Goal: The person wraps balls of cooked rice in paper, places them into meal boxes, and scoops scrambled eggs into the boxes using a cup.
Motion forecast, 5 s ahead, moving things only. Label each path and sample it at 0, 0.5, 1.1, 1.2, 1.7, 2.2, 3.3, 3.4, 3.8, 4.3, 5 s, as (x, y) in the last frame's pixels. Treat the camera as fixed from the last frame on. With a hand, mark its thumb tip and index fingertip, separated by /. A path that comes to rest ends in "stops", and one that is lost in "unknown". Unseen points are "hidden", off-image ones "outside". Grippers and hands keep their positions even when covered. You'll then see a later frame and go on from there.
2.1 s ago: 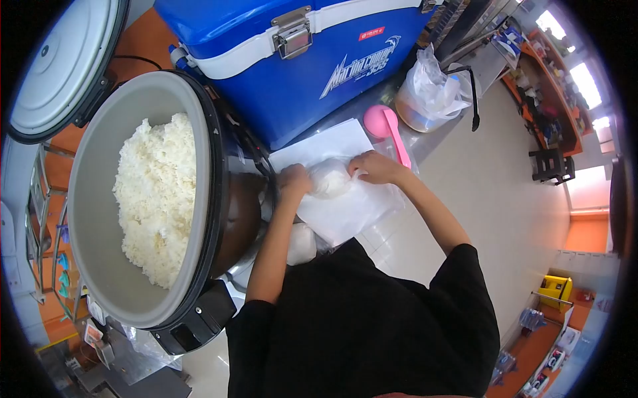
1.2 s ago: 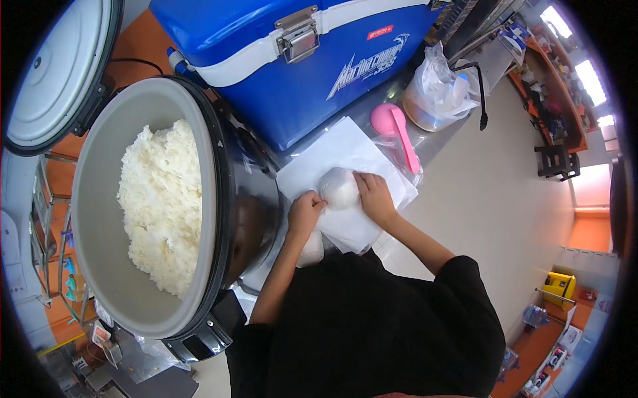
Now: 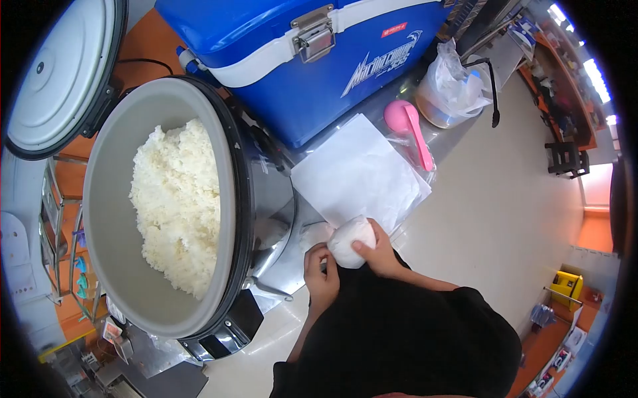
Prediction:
paper-wrapped rice ball: (351, 243) (313, 279) (370, 227) (437, 206) (552, 180) (570, 115) (526, 44) stops
paper-wrapped rice ball: (316, 237) (318, 241) (423, 183) (485, 173) (557, 142) (567, 130) (546, 45) (544, 41) (537, 33) (537, 29) (526, 23)
blue cardboard meal box: hidden hidden hidden hidden (526, 32) (526, 32) (526, 32) (526, 32) (525, 31) (526, 27) (517, 22)
left hand: (331, 257)/(331, 251) (303, 282)/(309, 270) (387, 243)/(370, 215) (460, 221)/(444, 196) (566, 165)/(561, 173) (577, 104)/(577, 114) (527, 37)/(523, 33) (531, 33)/(527, 28) (526, 33)/(521, 26) (527, 28)/(524, 25) (523, 28)/(518, 24)
right hand: (351, 244)/(356, 220) (318, 260)/(318, 225) (426, 207)/(415, 167) (492, 183)/(475, 158) (562, 148)/(553, 138) (570, 134)/(565, 131) (549, 47)/(544, 45) (547, 43)/(541, 40) (540, 35)/(535, 32) (540, 31)/(535, 29) (527, 24)/(524, 23)

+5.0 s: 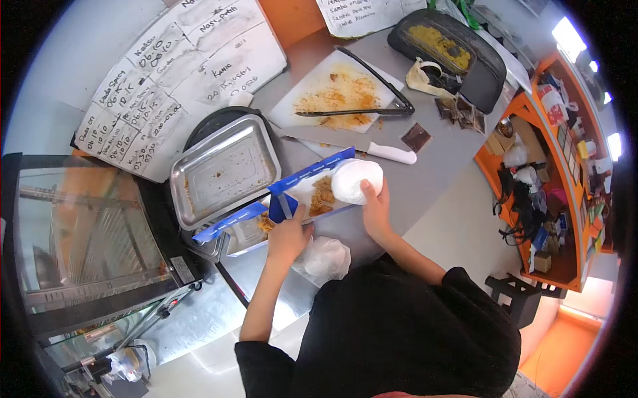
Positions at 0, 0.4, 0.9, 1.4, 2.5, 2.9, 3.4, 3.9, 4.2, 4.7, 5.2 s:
paper-wrapped rice ball: (357, 181) (387, 185) (328, 196) (319, 197) (321, 194) (317, 201) (322, 193) stops
blue cardboard meal box: (315, 190) (343, 182) (338, 184) (332, 184) (347, 184) (349, 188) (348, 182) (349, 178) (349, 181) (348, 183) (350, 176)
left hand: (310, 228)/(300, 213) (326, 224)/(321, 223) (325, 227)/(319, 226) (330, 223)/(334, 198) (353, 196)/(340, 175) (359, 209)/(358, 175) (364, 208)/(359, 170) (365, 197)/(374, 172) (366, 200)/(375, 172) (362, 200)/(371, 177) (252, 256)/(248, 247)
right hand: (363, 183)/(368, 171) (396, 184)/(393, 176) (328, 194)/(333, 184) (334, 198)/(340, 185) (361, 189)/(376, 172) (357, 185)/(368, 175) (367, 190)/(371, 191) (373, 225)/(369, 215) (379, 230)/(373, 220) (385, 200)/(382, 194) (299, 242)/(286, 239)

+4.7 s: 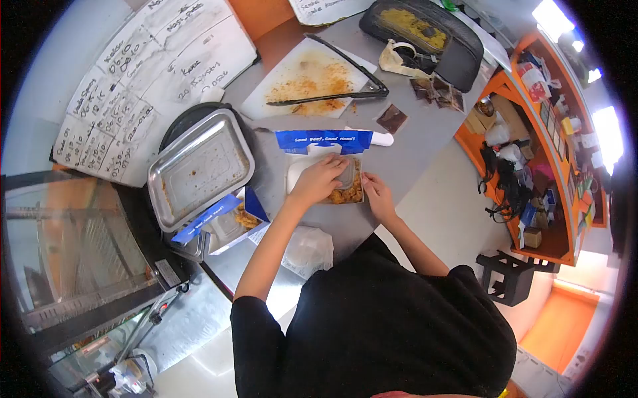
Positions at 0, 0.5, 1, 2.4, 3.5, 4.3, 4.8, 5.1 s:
paper-wrapped rice ball: (309, 250) (309, 250) (309, 250) (306, 246) (261, 267) (224, 238) (230, 255) (230, 249)
blue cardboard meal box: (224, 222) (224, 222) (225, 222) (231, 244) (231, 244) (222, 232) (226, 237) (225, 239)
small clear plastic tub: (224, 227) (224, 227) (230, 225) (271, 287) hidden (281, 284) (281, 284) (279, 289)
left hand: (339, 185)/(347, 161) (233, 252)/(227, 243) (230, 241)/(209, 226) (271, 294)/(244, 280) (250, 290)/(244, 266) (227, 265)/(213, 258) (227, 271)/(214, 262) (228, 263)/(218, 252)
right hand: (363, 183)/(360, 177) (277, 233)/(263, 231) (256, 236)/(244, 227) (309, 260)/(293, 229) (267, 247)/(261, 246) (217, 248)/(219, 222) (218, 256)/(216, 237) (286, 295)/(268, 282)

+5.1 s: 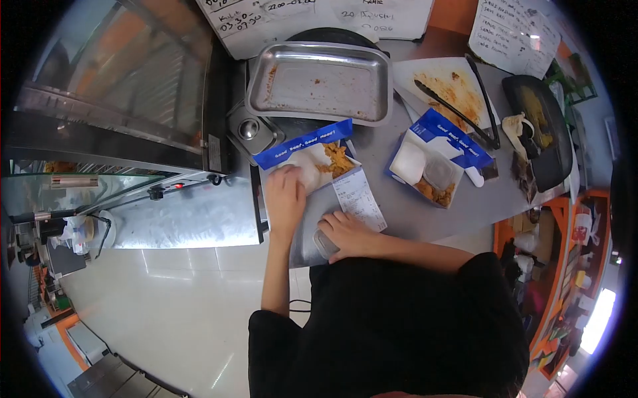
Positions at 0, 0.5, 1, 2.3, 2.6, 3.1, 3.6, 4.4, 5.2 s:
paper-wrapped rice ball: (303, 173) (303, 176) (297, 182) (279, 181) (278, 180) (275, 185) (272, 186) (268, 188) (280, 189)
blue cardboard meal box: (309, 160) (304, 153) (302, 155) (300, 162) (300, 163) (299, 170) (292, 166) (284, 166) (294, 168)
small clear plastic tub: (328, 242) (316, 149) (307, 153) (317, 165) (318, 167) (314, 169) (305, 171) (306, 173) (316, 173)
left hand: (301, 185)/(298, 168) (316, 185)/(309, 166) (307, 188)/(302, 173) (318, 182)/(308, 145) (317, 185)/(311, 148) (314, 184)/(305, 154) (313, 187)/(292, 159) (307, 190)/(300, 159) (315, 194)/(308, 158)
right hand: (331, 251)/(325, 229) (321, 147)/(333, 126) (316, 157)/(325, 141) (346, 158)/(350, 143) (338, 149)/(343, 147) (345, 153)/(344, 147) (344, 150)/(344, 143) (327, 168)/(324, 167) (336, 170)/(344, 150)

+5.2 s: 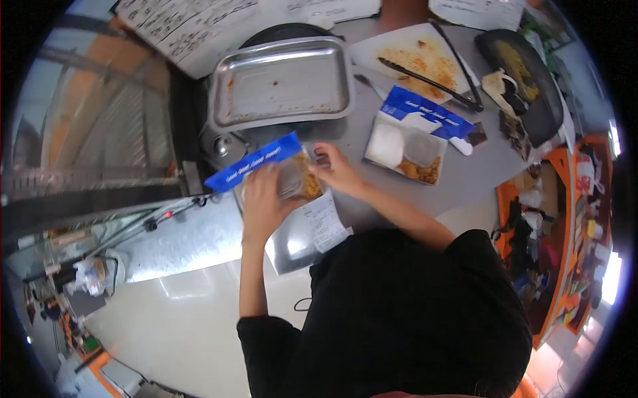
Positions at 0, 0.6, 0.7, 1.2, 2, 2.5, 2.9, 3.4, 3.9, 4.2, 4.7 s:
paper-wrapped rice ball: (261, 198) (270, 197) (278, 191) (289, 178) (281, 178) (285, 175) (285, 175) (275, 181) (286, 175) stops
blue cardboard meal box: (269, 176) (280, 176) (288, 171) (303, 160) (297, 160) stops
small clear plastic tub: (288, 178) (294, 171) (302, 167) (314, 156) stops
left hand: (293, 198)/(276, 166) (264, 214)/(253, 201) (272, 210)/(259, 196) (289, 194)/(263, 175) (285, 201)/(260, 186) (292, 232)/(284, 227) (287, 217)/(274, 209) (259, 185)/(255, 174) (280, 175)/(260, 166) (286, 180)/(257, 167) (301, 188)/(264, 164)
right hand: (312, 169)/(316, 146) (437, 167)/(441, 159) (434, 168)/(438, 160) (349, 174)/(349, 157) (287, 190)/(275, 163) (361, 218)/(362, 190) (361, 204)/(359, 184) (276, 193)/(265, 174) (321, 170)/(302, 160) (323, 169)/(309, 162) (320, 179)/(320, 177)

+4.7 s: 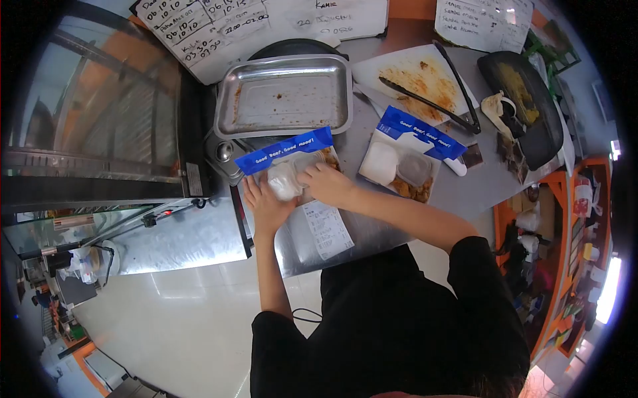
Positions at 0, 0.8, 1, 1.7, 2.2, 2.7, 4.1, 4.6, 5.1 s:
blue cardboard meal box: (292, 169) (300, 178) (299, 178) (295, 170) (298, 168) (303, 163) (537, 96) stops
small clear plastic tub: (307, 171) (310, 188) (310, 188) (314, 169) (316, 169) hidden hidden hidden hidden
black mesh food cover: (521, 107) (521, 107) (521, 107) (521, 107) (521, 107) (521, 107) (534, 106) (583, 121) (556, 129)
left hand: (296, 198)/(262, 173) (292, 201)/(263, 176) (294, 201)/(266, 176) (295, 201)/(268, 176) (288, 199)/(267, 191) (290, 181)/(270, 176) (496, 45)/(487, 50) (568, 59)/(564, 60) (534, 129)/(535, 125)
right hand: (314, 191)/(315, 189) (311, 202)/(298, 176) (314, 203)/(301, 174) (315, 201)/(310, 199) (346, 191)/(329, 178) (319, 185)/(308, 173) (561, 152)/(554, 146) (558, 174)/(555, 171) (541, 166)/(543, 168)

